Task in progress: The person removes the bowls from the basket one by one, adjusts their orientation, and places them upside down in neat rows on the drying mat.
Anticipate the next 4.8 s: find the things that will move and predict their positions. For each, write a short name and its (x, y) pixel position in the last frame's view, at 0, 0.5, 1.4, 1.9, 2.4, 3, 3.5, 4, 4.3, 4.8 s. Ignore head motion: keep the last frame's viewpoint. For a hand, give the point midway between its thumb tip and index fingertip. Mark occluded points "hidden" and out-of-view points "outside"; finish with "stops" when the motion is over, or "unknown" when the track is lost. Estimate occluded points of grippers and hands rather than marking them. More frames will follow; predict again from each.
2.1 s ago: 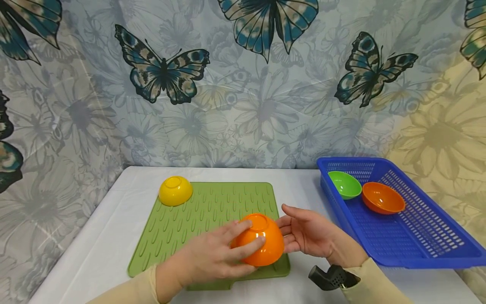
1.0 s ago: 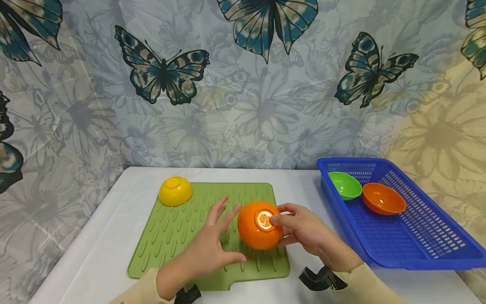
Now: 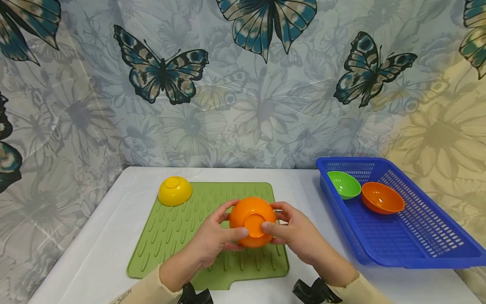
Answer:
orange bowl: (252, 222) (250, 223) (252, 219) (255, 192) stops
left hand: (251, 215) (249, 213) (254, 218) (257, 190) (259, 188) stops
right hand: (269, 216) (265, 222) (268, 216) (270, 190) (271, 188) (271, 188) (270, 187) (270, 187) (270, 187) (276, 174)

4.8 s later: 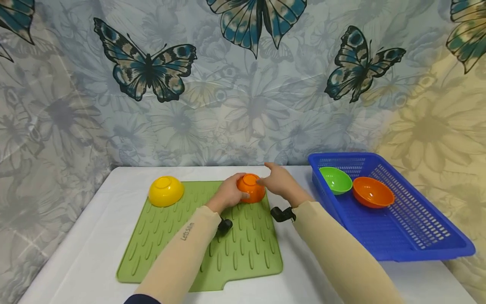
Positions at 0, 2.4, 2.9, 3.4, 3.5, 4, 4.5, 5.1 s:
orange bowl: (373, 193) hidden hidden (366, 177) (362, 176) (335, 175) (304, 188) (289, 201)
left hand: (255, 184) (254, 184) (254, 184) (254, 185) (254, 185) (255, 185) (255, 185) (248, 175)

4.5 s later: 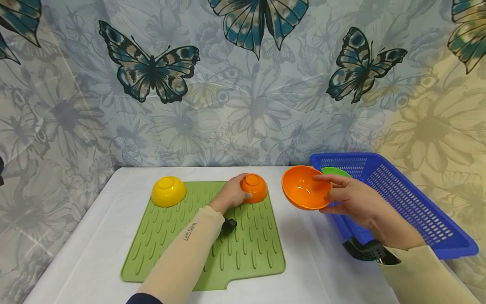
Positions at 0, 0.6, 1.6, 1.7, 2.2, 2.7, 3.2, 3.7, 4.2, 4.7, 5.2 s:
orange bowl: (307, 187) (291, 200) (263, 219) (262, 219) (251, 213) (252, 211) (258, 239) (259, 246) (261, 230) (255, 222) (251, 224)
left hand: (257, 185) (251, 175) (259, 220) (258, 221) (252, 220) (254, 236) (258, 265) (259, 277) (264, 253) (249, 216) (248, 217)
right hand: (324, 188) (309, 199) (282, 216) (281, 217) (293, 198) (287, 203) (280, 215) (272, 230) (278, 217) (274, 214) (268, 216)

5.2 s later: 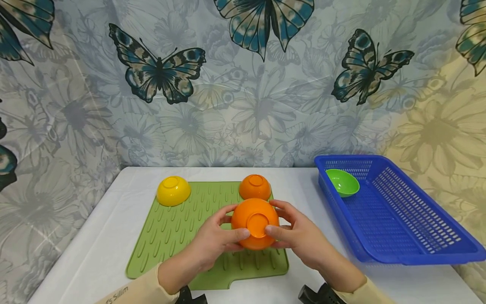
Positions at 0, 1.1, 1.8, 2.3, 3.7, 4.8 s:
orange bowl: (255, 224) (232, 222) (187, 227) (165, 238) (159, 244) (160, 245)
left hand: (252, 217) (230, 222) (183, 226) (161, 237) (156, 244) (162, 240)
right hand: (271, 216) (249, 218) (201, 222) (178, 233) (172, 239) (176, 237)

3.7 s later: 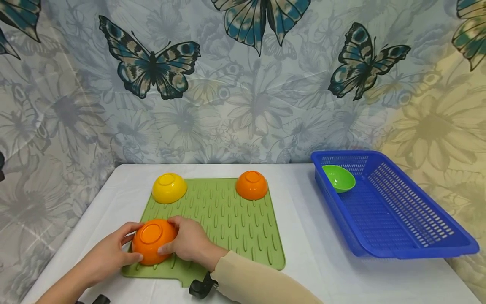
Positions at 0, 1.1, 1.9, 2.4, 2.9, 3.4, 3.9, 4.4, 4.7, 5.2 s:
green bowl: (338, 178) (338, 178) (338, 178) (338, 178) (338, 178) (338, 179) (338, 180) (345, 179) (360, 174) (356, 172)
right hand: (167, 237) (172, 235) (255, 157) (370, 128) (365, 164) (353, 174) (355, 182) (366, 180) (379, 177) (377, 174)

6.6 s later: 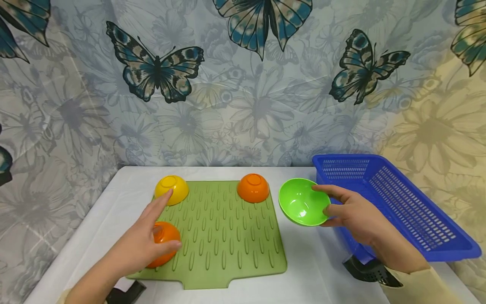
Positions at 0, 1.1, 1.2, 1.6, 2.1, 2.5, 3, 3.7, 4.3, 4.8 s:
green bowl: (305, 202) (266, 227) (265, 226) (254, 219) (254, 214) (260, 233) (263, 246) (265, 233) (262, 226) (257, 230)
left hand: (185, 218) (260, 226) (259, 226) (253, 224) (256, 238) (259, 257) (264, 272) (268, 257) (258, 218) (255, 221)
right hand: (325, 199) (287, 223) (287, 219) (301, 203) (290, 209) (289, 216) (280, 225) (281, 221) (280, 218) (273, 223)

